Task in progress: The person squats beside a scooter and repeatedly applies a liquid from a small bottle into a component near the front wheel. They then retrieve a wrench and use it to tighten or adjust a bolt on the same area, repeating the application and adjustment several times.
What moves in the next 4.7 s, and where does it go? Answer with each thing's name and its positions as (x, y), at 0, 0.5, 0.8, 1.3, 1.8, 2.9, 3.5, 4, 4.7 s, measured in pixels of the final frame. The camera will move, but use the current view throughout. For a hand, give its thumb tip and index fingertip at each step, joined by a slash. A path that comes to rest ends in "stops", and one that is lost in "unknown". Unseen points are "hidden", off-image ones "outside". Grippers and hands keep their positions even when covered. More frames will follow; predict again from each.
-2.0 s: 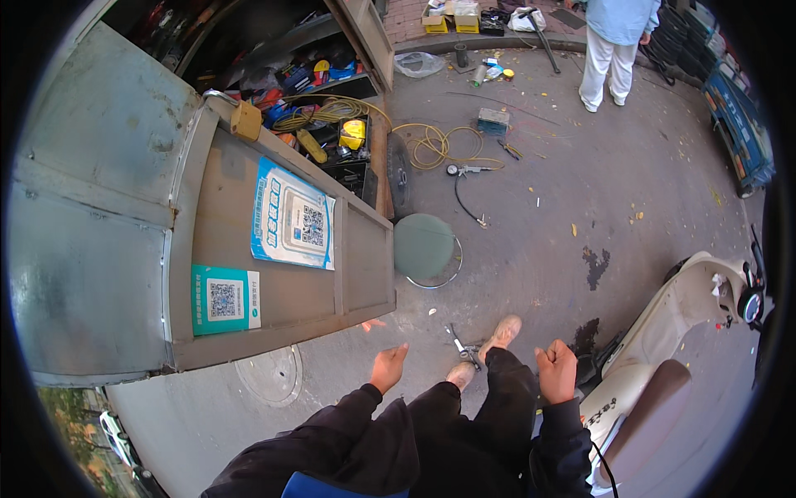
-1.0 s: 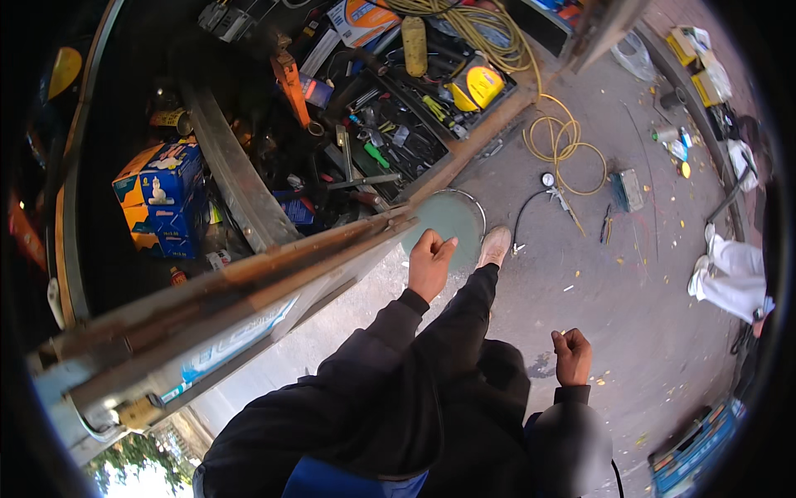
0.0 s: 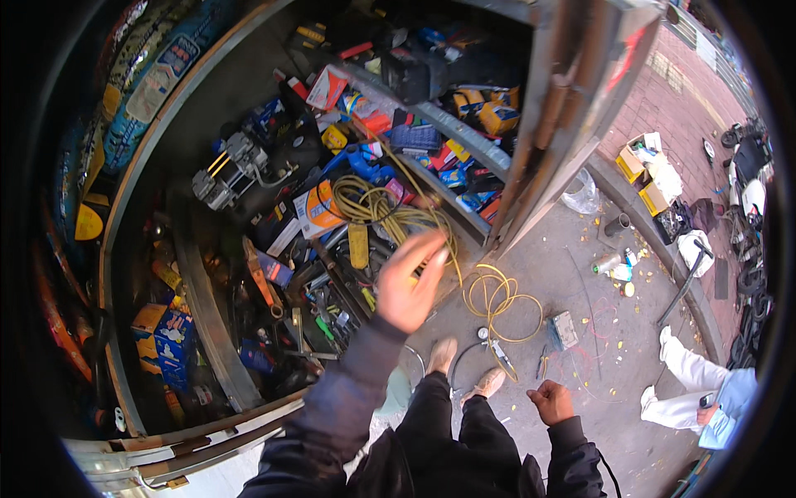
silver air blow gun: hidden hidden hidden hidden (422, 28) outside outside outside (363, 450)
left hand: (443, 258)/(440, 240) (506, 104)/(502, 93) (486, 109)/(488, 99) (482, 90)/(486, 84) (424, 30)/(416, 25) outside outside outside (361, 457)/(350, 455)
right hand: (530, 394)/(540, 399) (497, 399)/(505, 407) (510, 404)/(517, 413) (515, 402)/(522, 409) (551, 397)/(560, 402) outside outside outside outside

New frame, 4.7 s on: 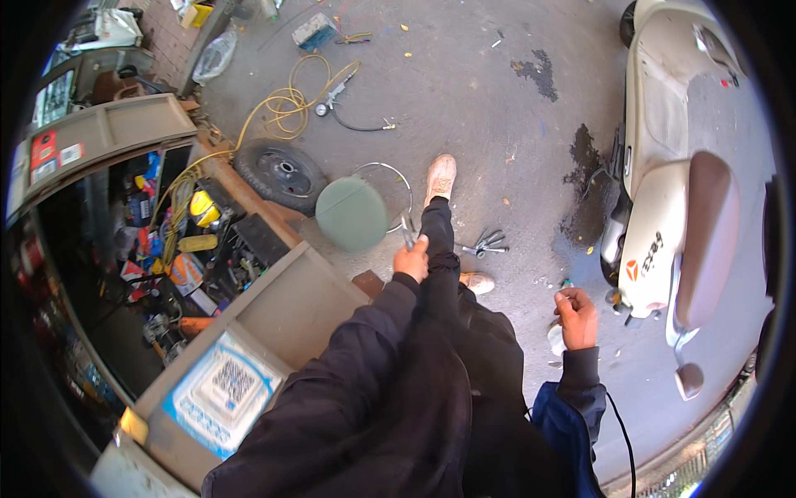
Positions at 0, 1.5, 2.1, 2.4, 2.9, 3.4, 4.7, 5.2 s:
silver air blow gun: (408, 233) (396, 113) (485, 216) (476, 261) (501, 286) (464, 223) (596, 239) (591, 265)
tire inflator with pressure gauge: (330, 102) (472, 155) (558, 332) (542, 272) (514, 275) (468, 208) hidden (517, 244)
yellow air hose: (286, 110) (375, 97) (481, 165) (486, 183) (479, 186) (470, 322) (507, 278) (513, 243)
left hand: (423, 236)/(420, 252) (425, 136)/(420, 135) (467, 220)/(480, 235) (489, 258)/(489, 270) (517, 294)/(511, 297) (468, 237)/(460, 243) (601, 241)/(590, 249) (598, 268)/(589, 275)
right hand: (559, 295)/(559, 298) (498, 269)/(501, 266) (543, 293)/(549, 293) (531, 307)/(527, 316) (516, 320)/(507, 325) (544, 337)/(534, 336) (580, 288)/(576, 282) (577, 295)/(576, 290)

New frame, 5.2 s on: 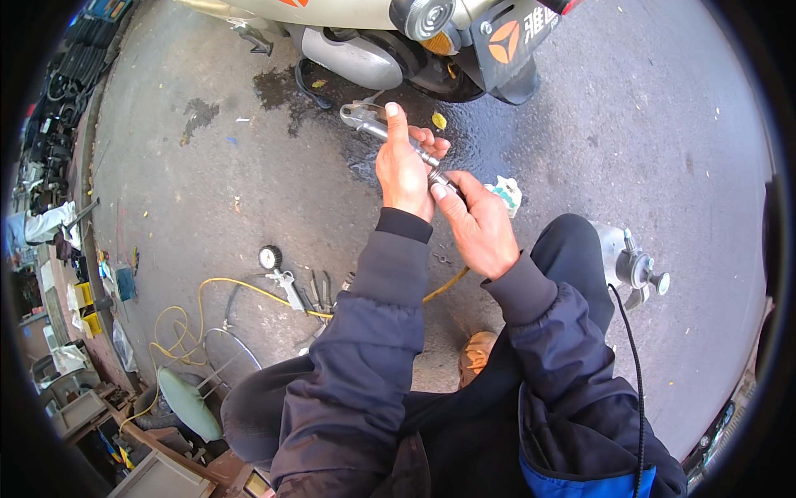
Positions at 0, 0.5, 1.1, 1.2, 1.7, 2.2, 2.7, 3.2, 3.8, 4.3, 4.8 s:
silver air blow gun: (376, 126) (388, 128) (391, 141) (390, 140) (392, 145) (385, 142) (411, 152) (465, 152) (472, 153) (485, 143) (484, 136)
left hand: (385, 106)/(416, 136) (411, 120)/(438, 150) (401, 109)/(427, 106) (403, 112)/(416, 106) (384, 121)/(399, 136) (386, 120)/(403, 167) (427, 138)/(434, 178) (497, 171)/(472, 161) (466, 130)/(455, 128) (489, 119)/(475, 104) (485, 111)/(473, 96)
right hand: (442, 190)/(441, 187) (449, 185)/(442, 190) (441, 201)/(429, 200) (439, 200)/(433, 197) (426, 205)/(442, 196) (430, 203)/(436, 222) (434, 212)/(433, 220) (457, 190)/(475, 152) (455, 162)/(453, 158) (461, 147)/(456, 140) (467, 135)/(455, 136)

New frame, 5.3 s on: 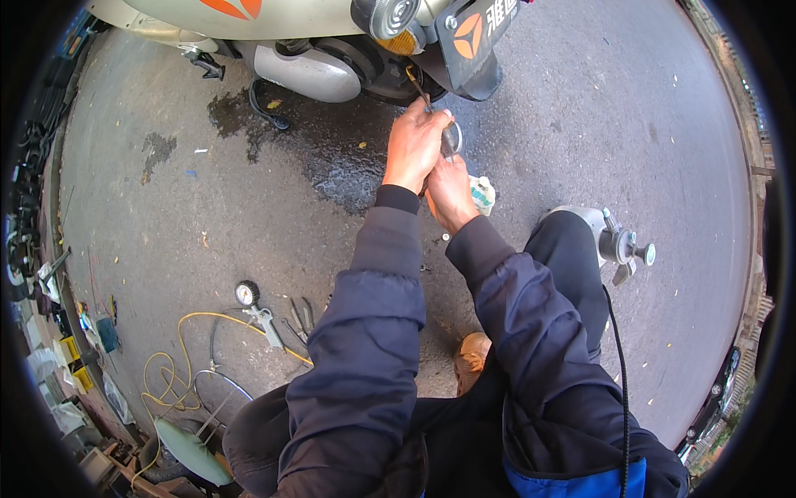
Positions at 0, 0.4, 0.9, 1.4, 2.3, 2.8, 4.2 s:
silver air blow gun: (446, 137) (441, 137) (440, 135) (439, 136) (433, 230) hidden (289, 310)
yellow air hose: (224, 316) (221, 314) (219, 312) (219, 312) (218, 313) (216, 312) (208, 310)
white and teal spouted pouch: (481, 194) (481, 194) (481, 194) (481, 194) (481, 194) (481, 194) (489, 172)
left hand: (446, 110)/(436, 98) (398, 67)/(411, 77) (408, 67)/(416, 77) (409, 66)/(416, 77) (358, 127)/(369, 142) (351, 135)/(371, 146) (420, 177)/(415, 189)
right hand: (430, 140)/(418, 141) (421, 134)/(410, 142) (418, 131)/(416, 150) (423, 132)/(413, 138) (418, 223)/(413, 237) (358, 262)/(338, 275) (513, 157)/(512, 160)

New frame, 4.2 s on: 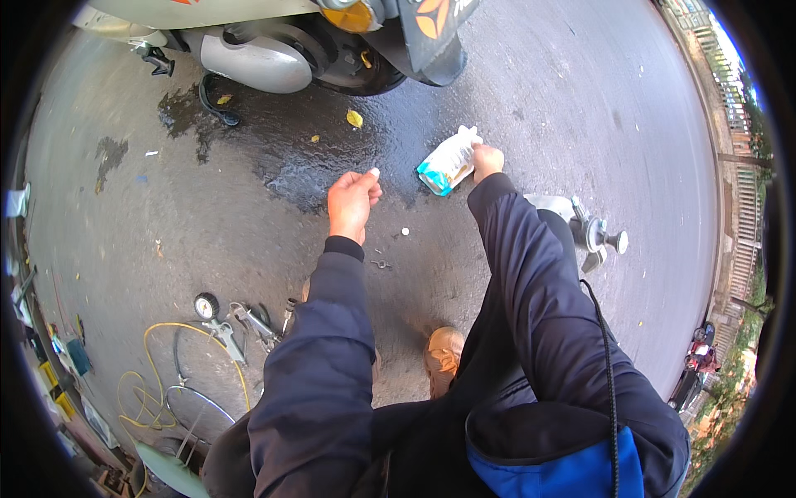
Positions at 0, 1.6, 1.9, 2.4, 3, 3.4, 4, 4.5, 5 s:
white and teal spouted pouch: (449, 162) (380, 171) (366, 138) (359, 117) (361, 120) (362, 115) (348, 110) (345, 113) (357, 129)
left hand: (376, 170)/(371, 183) (386, 131)/(389, 131) (350, 68)/(357, 65) (367, 55)/(372, 58) (369, 84)/(379, 86) (357, 62)/(361, 57) (360, 58)/(365, 54) (364, 58)/(367, 58) (376, 97)/(409, 117)
right hand: (473, 146)/(472, 149) (402, 131)/(394, 131) (385, 97)/(385, 104) (376, 81)/(378, 87) (381, 84)/(385, 88) (380, 81)/(384, 83) (381, 70)/(380, 72) (381, 69)/(378, 73) (373, 140)/(384, 105)

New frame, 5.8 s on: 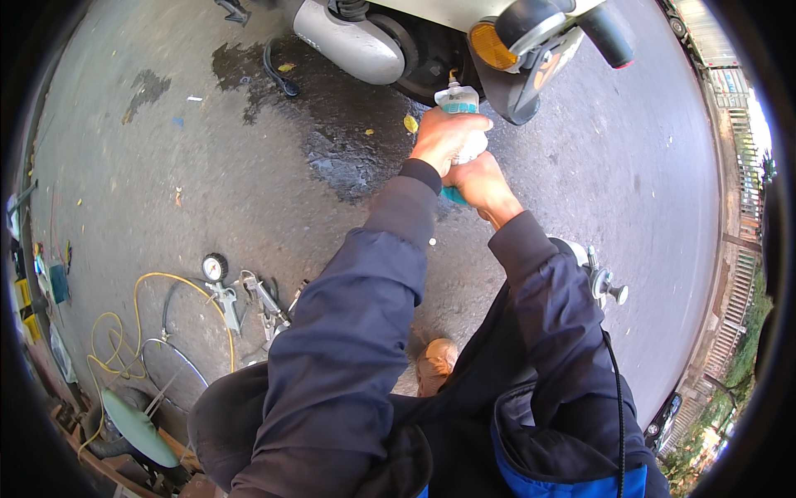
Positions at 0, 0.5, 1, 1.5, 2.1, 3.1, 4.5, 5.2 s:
white and teal spouted pouch: (463, 142) (463, 142) (467, 141) (468, 137) (471, 136) (468, 133) (483, 141) (494, 130)
left hand: (490, 120)/(480, 122) (481, 121)/(475, 123) (479, 122)/(474, 124) (480, 123)/(474, 125) (479, 120)/(473, 123) (476, 119)/(472, 122) (493, 105)/(481, 106) (492, 98)/(492, 102)
right hand: (442, 180)/(445, 162) (442, 178)/(446, 170) (443, 175)/(448, 167) (450, 169)/(458, 156) (457, 165)/(464, 156) (462, 164)/(469, 159) (467, 181)/(498, 155) (501, 162)/(512, 161)

